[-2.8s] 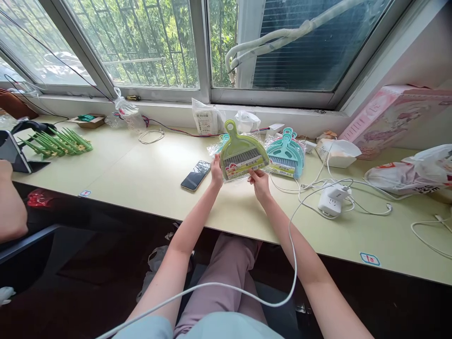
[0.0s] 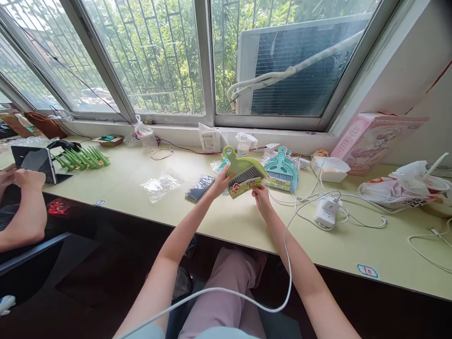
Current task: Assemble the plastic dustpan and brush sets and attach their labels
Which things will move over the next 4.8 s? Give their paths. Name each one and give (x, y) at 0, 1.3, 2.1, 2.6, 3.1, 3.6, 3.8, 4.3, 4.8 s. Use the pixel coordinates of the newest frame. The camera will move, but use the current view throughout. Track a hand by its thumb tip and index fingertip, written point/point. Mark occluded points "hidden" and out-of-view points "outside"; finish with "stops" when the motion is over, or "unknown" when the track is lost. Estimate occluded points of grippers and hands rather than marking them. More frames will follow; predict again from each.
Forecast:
green plastic dustpan: (244, 172) (256, 181) (228, 163) (253, 178) (251, 181) (253, 182) (253, 183) (252, 182) (254, 187)
green hand brush: (245, 175) (259, 189) (268, 182) (256, 176) (251, 183) (253, 185) (253, 185) (252, 185) (254, 190)
colorful paper label: (246, 186) (244, 212) stops
right hand: (250, 184)/(252, 185) (250, 186)/(254, 180) (270, 176)/(268, 174) (254, 182)/(253, 179) (259, 178)/(260, 172) (259, 180)/(262, 178) (259, 180)/(263, 179) (257, 180)/(260, 177) (257, 180)/(257, 181)

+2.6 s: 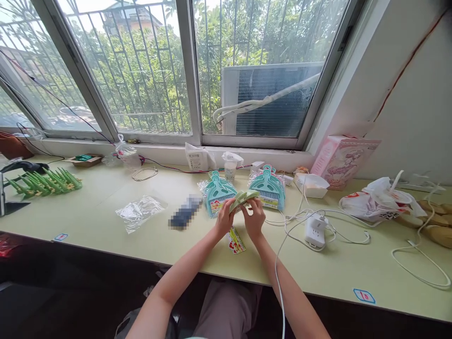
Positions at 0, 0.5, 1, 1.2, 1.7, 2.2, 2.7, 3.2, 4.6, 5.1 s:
green plastic dustpan: (242, 200) (240, 202) (243, 204) (243, 205) (242, 204) (244, 209) (208, 184) (207, 183) (240, 194) (239, 198)
green hand brush: (245, 198) (240, 205) (243, 207) (243, 207) (242, 207) (244, 212) (210, 187) (209, 185) (241, 197) (239, 200)
colorful paper label: (236, 241) (236, 241) (236, 241) (236, 241) (236, 241) (236, 241) (236, 237) (240, 236) (246, 206) (244, 208)
left hand: (234, 208)/(236, 198) (233, 207)/(235, 197) (234, 206)/(239, 198) (234, 206)/(239, 198) (234, 206)/(239, 198) (237, 210)/(243, 201) (195, 190)/(193, 187) (204, 189)/(191, 187) (241, 205)/(223, 187) (177, 195)/(167, 188)
right hand: (243, 204)/(243, 200) (249, 199)/(249, 193) (248, 201)/(251, 199) (248, 202)/(252, 200) (247, 201)/(249, 198) (247, 201)/(246, 202) (231, 219)/(239, 225) (234, 237)/(229, 222) (246, 201)/(255, 197) (243, 204)/(244, 202)

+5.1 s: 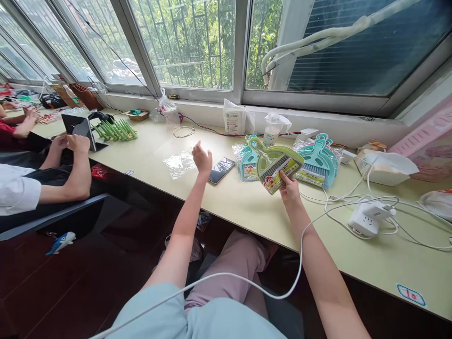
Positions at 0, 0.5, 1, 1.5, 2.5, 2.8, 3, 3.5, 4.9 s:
green plastic dustpan: (277, 164) (269, 170) (259, 173) (270, 167) (265, 170) (272, 167) (269, 172) (268, 170) (283, 163)
green hand brush: (276, 167) (269, 172) (260, 175) (270, 169) (265, 172) (273, 169) (268, 174) (267, 172) (283, 166)
colorful paper label: (282, 175) (277, 180) (268, 183) (279, 179) (275, 181) (282, 178) (279, 181) (277, 179) (290, 174)
clear plastic bag: (180, 164) (196, 162) (215, 160) (221, 157) (242, 165) (251, 142) (247, 145) (248, 146) (283, 151)
right hand: (281, 171)/(282, 170) (274, 174)/(275, 172) (266, 178)/(267, 174) (275, 174)/(276, 172) (269, 174)/(270, 173) (279, 172)/(277, 172) (275, 174)/(276, 175) (273, 173)/(273, 174) (287, 170)/(287, 170)

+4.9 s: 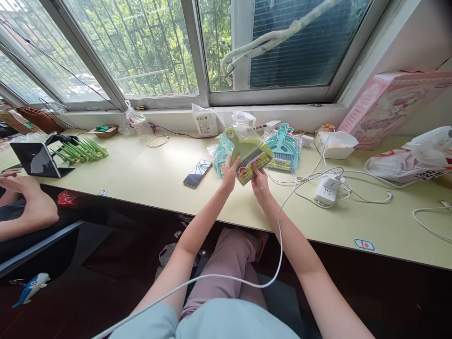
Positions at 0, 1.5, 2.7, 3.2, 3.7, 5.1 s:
green plastic dustpan: (249, 156) (254, 153) (244, 157) (245, 157) (244, 155) (237, 152)
green hand brush: (250, 159) (255, 157) (245, 161) (245, 161) (245, 159) (238, 156)
colorful paper label: (253, 166) (255, 162) (245, 162) (244, 162) (244, 161) (237, 159)
clear plastic bag: (244, 146) (253, 147) (243, 154) (244, 155) (243, 154) (236, 152)
right hand: (254, 162)/(255, 162) (267, 159)/(268, 158) (259, 163)/(262, 159) (253, 169)/(253, 162) (258, 163)/(256, 166) (258, 159)/(262, 152)

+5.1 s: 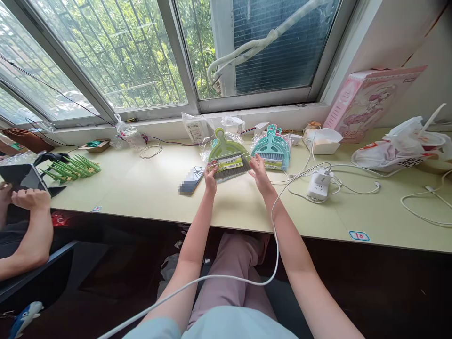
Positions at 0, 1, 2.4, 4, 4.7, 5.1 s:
clear plastic bag: (228, 156) (228, 156) (237, 161) (226, 160) stops
left hand: (217, 166)/(212, 162) (218, 165)/(213, 162) (225, 169)/(221, 165) unknown
right hand: (249, 162)/(253, 155) (235, 170)/(233, 177) (248, 164)/(250, 166) (237, 171)/(242, 169) (241, 173)/(244, 155) (242, 171)/(244, 159)

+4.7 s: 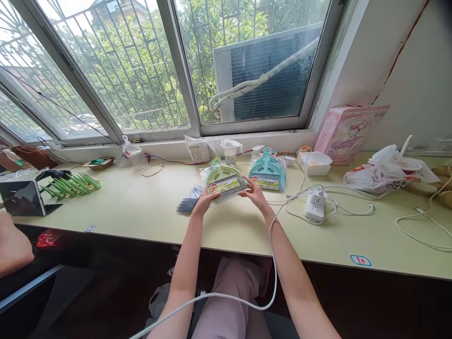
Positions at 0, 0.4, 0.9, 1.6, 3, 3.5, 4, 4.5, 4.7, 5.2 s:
green plastic dustpan: (225, 180) (225, 182) (226, 180) (226, 181) (221, 183) (225, 188) (229, 184) (232, 184) (232, 185) (236, 179)
green hand brush: (226, 184) (226, 185) (227, 184) (226, 185) (222, 186) (225, 190) (230, 186) (232, 188) (232, 189) (236, 183)
colorful paper label: (227, 186) (226, 187) (227, 186) (226, 187) (223, 191) (226, 192) (230, 190) (231, 191) (232, 192) (236, 185)
clear plastic bag: (225, 182) (225, 183) (226, 181) (225, 182) (222, 185) (225, 188) (229, 185) (232, 186) (232, 187) (236, 181)
left hand: (221, 193)/(219, 185) (221, 195)/(221, 188) (221, 195)/(221, 186) (210, 188)/(216, 186) (211, 190)/(210, 186) (212, 190)/(218, 187) (216, 193)/(218, 191) (219, 200)/(222, 192) (220, 200)/(223, 193) (230, 203)/(227, 192)
right hand: (240, 192)/(243, 175) (242, 191)/(243, 179) (243, 187)/(246, 178) (243, 189)/(246, 176) (243, 190)/(239, 186) (241, 188)/(240, 191) (246, 184)/(243, 184) (247, 184)/(245, 182) (247, 185)/(252, 174) (252, 182)/(249, 180)

